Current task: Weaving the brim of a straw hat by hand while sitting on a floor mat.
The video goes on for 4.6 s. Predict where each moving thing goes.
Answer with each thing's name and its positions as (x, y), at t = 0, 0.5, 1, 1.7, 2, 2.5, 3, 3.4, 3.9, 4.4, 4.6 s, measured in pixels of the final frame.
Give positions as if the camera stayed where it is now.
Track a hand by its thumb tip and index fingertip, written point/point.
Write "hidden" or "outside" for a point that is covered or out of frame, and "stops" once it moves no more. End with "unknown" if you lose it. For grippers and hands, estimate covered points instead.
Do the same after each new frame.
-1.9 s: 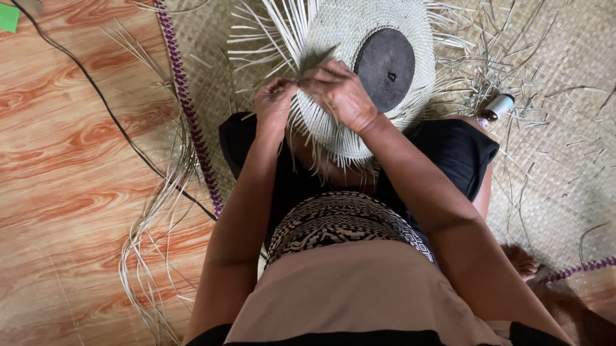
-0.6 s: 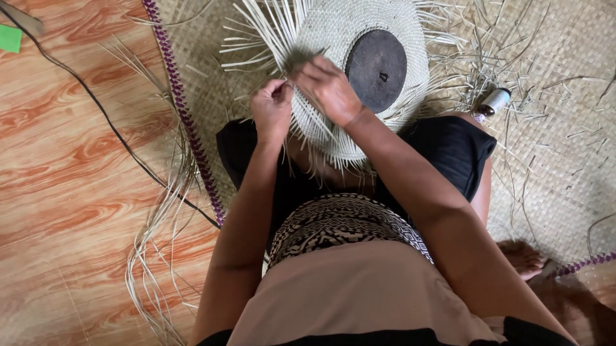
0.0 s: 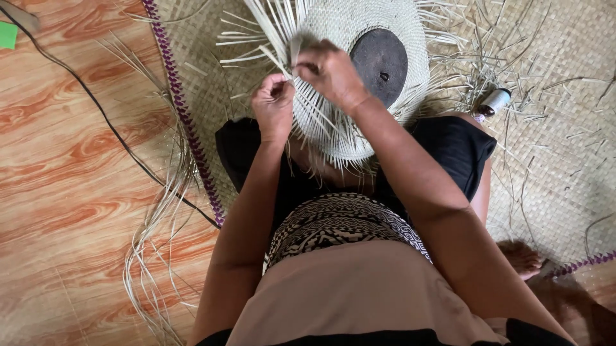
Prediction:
left hand: (291, 85)/(289, 78) (294, 78)/(292, 78) (296, 85)/(286, 78) (277, 83)/(283, 85) (284, 83)/(282, 81) (290, 86)/(290, 82) (292, 84)/(288, 83) (287, 85)/(286, 78) (291, 84)/(290, 79) (289, 84)/(292, 79) (294, 85)/(293, 78)
right hand: (294, 66)/(297, 72) (307, 97)/(306, 98) (296, 74)/(289, 71) (302, 99)/(300, 99) (302, 87)/(301, 87) (309, 67)/(305, 70) (293, 77)/(300, 75) (299, 86)/(303, 90) (281, 48)/(286, 53) (299, 79)/(300, 84) (287, 54)/(293, 60)

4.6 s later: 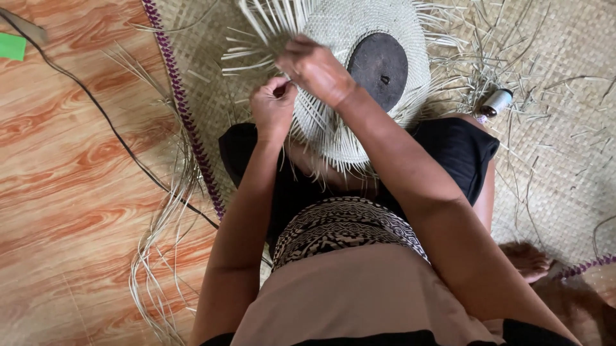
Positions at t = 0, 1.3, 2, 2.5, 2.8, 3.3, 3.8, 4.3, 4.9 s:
left hand: (292, 88)/(291, 81) (295, 82)/(289, 82) (289, 73)/(287, 75) (282, 84)/(282, 83) (280, 82)/(286, 87) (293, 88)/(291, 86) (289, 86)/(289, 82) stops
right hand: (285, 57)/(290, 64) (303, 85)/(298, 80) (276, 100)/(276, 100) (294, 104)/(297, 97) (307, 86)/(304, 85) (314, 70)/(307, 75) (296, 82)/(296, 72) (300, 90)/(292, 86) (292, 66)/(291, 65)

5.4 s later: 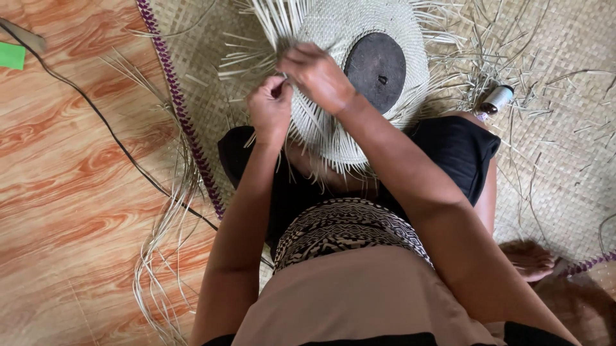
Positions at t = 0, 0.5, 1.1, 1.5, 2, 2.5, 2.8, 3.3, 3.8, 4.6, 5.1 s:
right hand: (297, 66)/(287, 67) (293, 69)/(290, 68) (303, 109)/(302, 110) (300, 77)/(292, 67) (301, 72)/(299, 64) (282, 104)/(288, 92) (291, 96)/(298, 88) (306, 76)/(301, 81) (311, 66)/(311, 69) (291, 86)/(286, 81) (290, 57)/(282, 54)

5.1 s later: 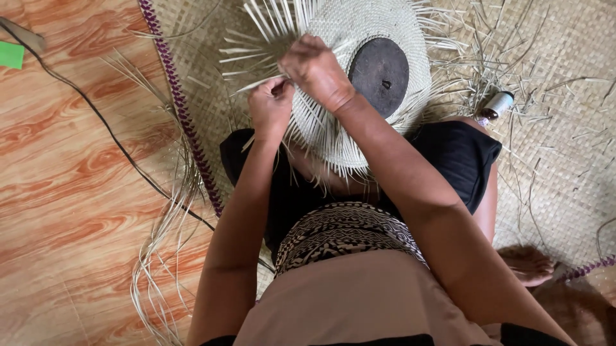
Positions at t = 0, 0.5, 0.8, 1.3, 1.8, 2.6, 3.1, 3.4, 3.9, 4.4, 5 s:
left hand: (288, 87)/(289, 84) (291, 83)/(289, 78) (292, 86)/(292, 79) (292, 82)/(292, 80) (294, 86)/(280, 73) (279, 85)/(284, 86) (282, 80)/(280, 81) (287, 84)/(288, 80) (289, 79)/(286, 75) stops
right hand: (291, 60)/(283, 57) (301, 88)/(293, 81) (286, 55)/(286, 55) (303, 78)/(304, 80) (294, 78)/(293, 69) (294, 99)/(298, 98) (306, 82)/(300, 83) (301, 69)/(297, 74) (312, 70)/(310, 66) (299, 75)/(298, 77) (291, 53)/(288, 55)

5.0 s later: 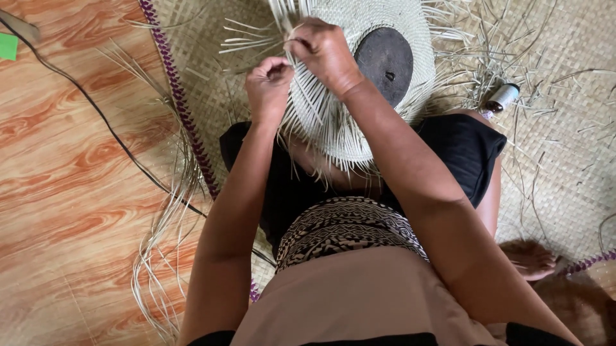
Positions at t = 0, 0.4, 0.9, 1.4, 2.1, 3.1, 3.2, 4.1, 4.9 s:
left hand: (291, 71)/(291, 65) (291, 71)/(291, 64) (293, 71)/(293, 63) (292, 64)/(293, 75) (295, 70)/(290, 64) (280, 67)/(287, 70) (277, 65)/(284, 70) (294, 70)/(290, 65) (286, 67)/(283, 66)
right hand: (292, 45)/(290, 47) (302, 71)/(297, 69) (287, 27)/(289, 27) (311, 84)/(307, 84) (312, 70)/(306, 64) (297, 87)/(298, 86) (301, 88)/(300, 85) (319, 53)/(313, 59) (301, 73)/(306, 76)

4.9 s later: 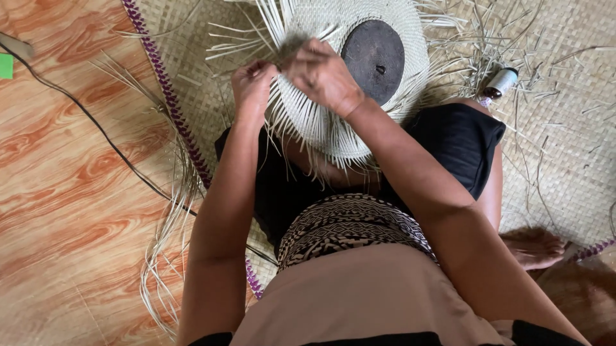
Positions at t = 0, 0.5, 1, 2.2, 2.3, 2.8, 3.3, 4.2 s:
left hand: (275, 69)/(271, 67) (281, 69)/(280, 65) (281, 66)/(280, 59) (284, 65)/(279, 62) (284, 66)/(277, 64) (280, 66)/(280, 65) (266, 67)/(276, 72) (279, 68)/(275, 62)
right hand: (288, 74)/(294, 76) (276, 42)/(281, 45) (298, 72)/(288, 67) (307, 80)/(285, 74) (302, 64)/(287, 60) (288, 57)/(288, 68) (291, 86)/(294, 86) (308, 47)/(302, 51)

